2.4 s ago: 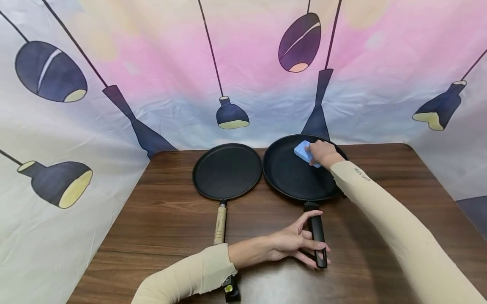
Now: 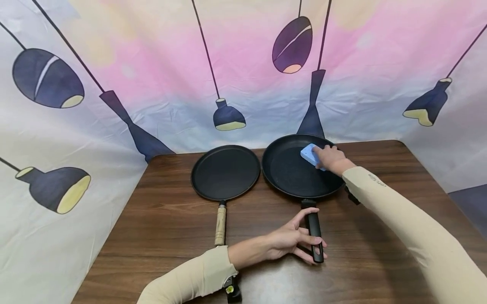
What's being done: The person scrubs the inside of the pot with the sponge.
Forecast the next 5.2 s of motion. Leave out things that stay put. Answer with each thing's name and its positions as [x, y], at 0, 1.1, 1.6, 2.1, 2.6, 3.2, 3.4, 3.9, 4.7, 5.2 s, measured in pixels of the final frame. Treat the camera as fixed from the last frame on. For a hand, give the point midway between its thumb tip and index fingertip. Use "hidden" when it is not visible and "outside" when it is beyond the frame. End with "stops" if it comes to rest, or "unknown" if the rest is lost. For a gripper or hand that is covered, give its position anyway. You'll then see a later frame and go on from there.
light blue sponge: [313, 156] [312, 157] [308, 173] [293, 183] [314, 160] [304, 181] [285, 182] [284, 158] [316, 171] [303, 181]
right hand: [309, 159] [308, 159] [303, 176] [289, 187] [311, 164] [299, 187] [281, 186] [279, 161] [312, 175] [300, 188]

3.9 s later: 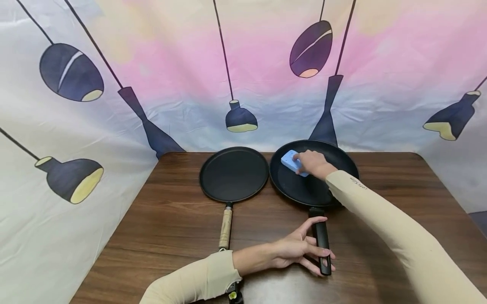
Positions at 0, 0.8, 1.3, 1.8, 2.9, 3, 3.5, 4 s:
light blue sponge: [294, 163] [327, 178] [314, 187] [294, 184] [330, 168] [333, 166] [295, 187] [288, 171]
right hand: [290, 166] [323, 183] [310, 194] [290, 189] unknown

